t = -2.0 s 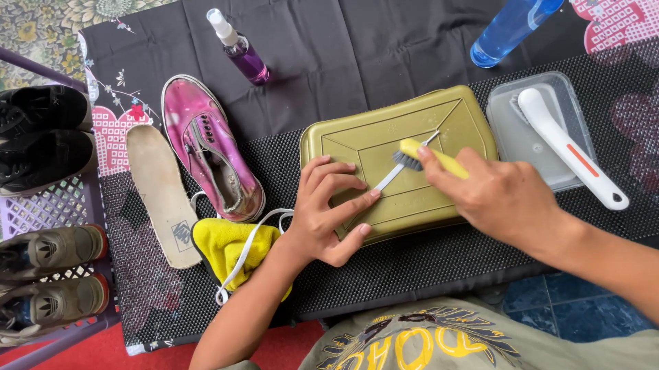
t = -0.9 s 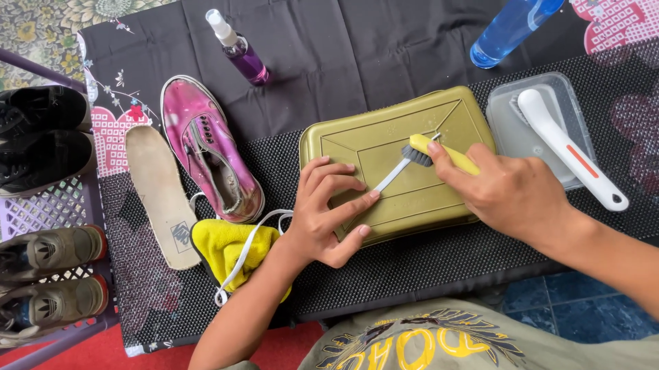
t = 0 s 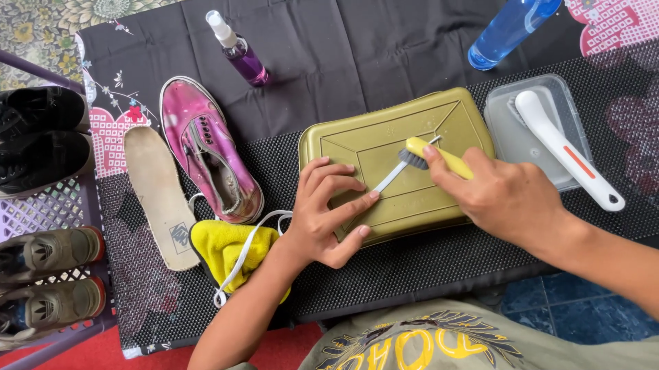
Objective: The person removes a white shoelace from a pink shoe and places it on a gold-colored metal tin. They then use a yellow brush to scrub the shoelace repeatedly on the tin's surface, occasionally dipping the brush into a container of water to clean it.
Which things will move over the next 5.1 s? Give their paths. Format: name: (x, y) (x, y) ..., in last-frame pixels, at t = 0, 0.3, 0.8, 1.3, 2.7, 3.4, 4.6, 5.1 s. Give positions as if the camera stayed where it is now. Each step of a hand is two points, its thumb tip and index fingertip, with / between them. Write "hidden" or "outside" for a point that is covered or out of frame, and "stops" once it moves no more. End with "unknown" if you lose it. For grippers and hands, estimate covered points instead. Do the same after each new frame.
yellow scrub brush: (443, 157) (462, 141) (436, 170) (473, 136) (455, 113) (456, 102) (439, 160) (405, 196)
white shoelace: (380, 187) (382, 188) (382, 188) (382, 190) (378, 186) (378, 189) (377, 190) (391, 178)
right hand: (471, 169)/(430, 155) (475, 150)/(447, 138) (450, 183)/(421, 166) (476, 150)/(457, 124) (485, 120)/(470, 103) (483, 109)/(481, 94) (452, 177)/(427, 155) (414, 213)/(385, 189)

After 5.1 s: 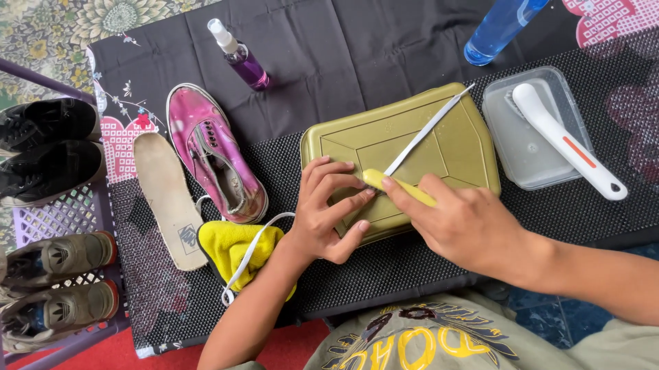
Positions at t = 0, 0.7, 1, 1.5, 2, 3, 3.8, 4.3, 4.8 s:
yellow scrub brush: (405, 189) (443, 146) (459, 141) (540, 149) (525, 131) (523, 131) (549, 128) (635, 133) (561, 147)
white shoelace: (389, 172) (375, 183) (378, 183) (383, 180) (382, 180) (381, 179) (381, 180) (383, 179) (375, 185)
right hand: (414, 206)/(384, 183) (461, 162)/(427, 139) (478, 160)/(456, 135) (544, 165)/(542, 138) (534, 150)/(530, 126) (530, 151)/(528, 126) (555, 145)/(554, 119) (630, 155)/(658, 130) (565, 162)/(572, 131)

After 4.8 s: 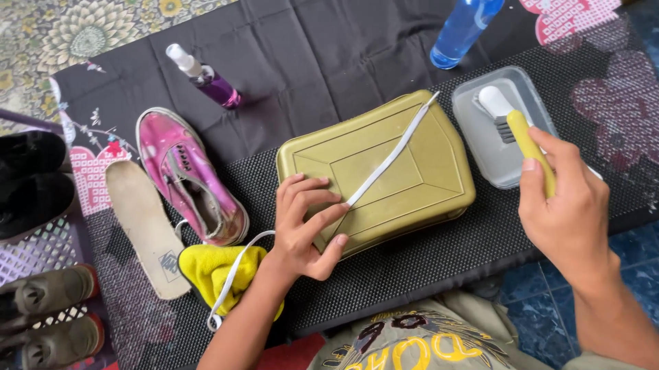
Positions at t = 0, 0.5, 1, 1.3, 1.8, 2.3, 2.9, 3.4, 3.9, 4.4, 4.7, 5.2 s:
yellow scrub brush: (530, 148) (380, 206) (405, 171) (419, 145) (392, 193) (425, 147) (389, 192) (439, 135) (426, 133) (396, 184) (417, 156) (411, 163)
white shoelace: (351, 201) (362, 188) (348, 203) stops
right hand: (536, 163)/(539, 132) (395, 225)/(364, 198) (415, 184)/(386, 162) (428, 162)/(400, 137) (406, 211)/(373, 187) (437, 160)/(404, 140) (404, 209)/(369, 186) (448, 158)/(421, 127) (456, 155)/(435, 124) (404, 198)/(375, 179) (429, 171)/(398, 150) (431, 180)/(386, 152)

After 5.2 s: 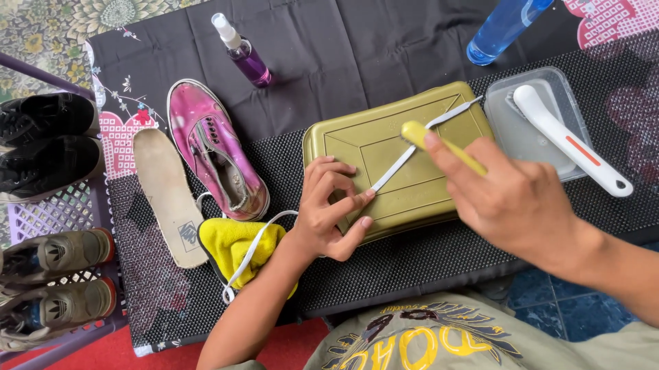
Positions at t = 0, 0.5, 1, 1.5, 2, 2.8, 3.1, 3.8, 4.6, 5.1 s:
yellow scrub brush: (446, 148) (426, 168) (469, 124) (412, 179) (442, 151) (409, 186) (415, 180) (465, 135) (448, 149) (481, 122)
white shoelace: (378, 186) (377, 186) (376, 185) (377, 186) (377, 185) (396, 169) (376, 188) stops
right hand: (463, 168)/(423, 134) (435, 184)/(409, 160) (484, 140)/(450, 115) (423, 197)/(391, 170) (456, 170)/(424, 143) (422, 202)/(392, 175) (426, 197)/(396, 173) (478, 151)/(449, 125) (462, 166)/(431, 140) (495, 137)/(463, 111)

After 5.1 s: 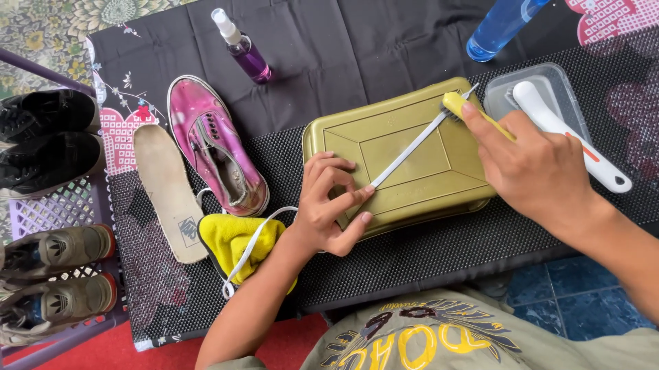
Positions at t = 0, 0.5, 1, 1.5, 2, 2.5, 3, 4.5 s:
yellow scrub brush: (481, 117) (417, 181) (453, 144) (457, 145) (412, 185) (435, 165) (462, 138) (442, 154)
right hand: (495, 132)/(464, 106) (423, 197)/(397, 175) (467, 160)/(436, 137) (472, 165)/(437, 132) (422, 197)/(394, 178) (455, 179)/(417, 157) (477, 149)/(447, 130) (458, 167)/(425, 144)

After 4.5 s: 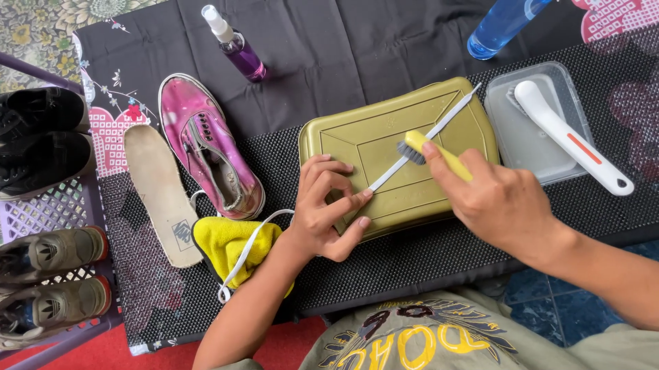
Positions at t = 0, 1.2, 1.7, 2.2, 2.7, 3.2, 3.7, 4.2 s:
yellow scrub brush: (443, 156) (409, 191) (430, 166) (450, 145) (471, 128) (411, 188) (423, 171) (452, 143)
white shoelace: (375, 186) (390, 174) (374, 187) stops
right hand: (459, 169)/(426, 146) (419, 211)/(390, 187) (451, 175)/(412, 160) (475, 154)/(432, 138) (492, 140)/(451, 117) (421, 206)/(392, 182) (436, 191)/(404, 166) (465, 160)/(434, 137)

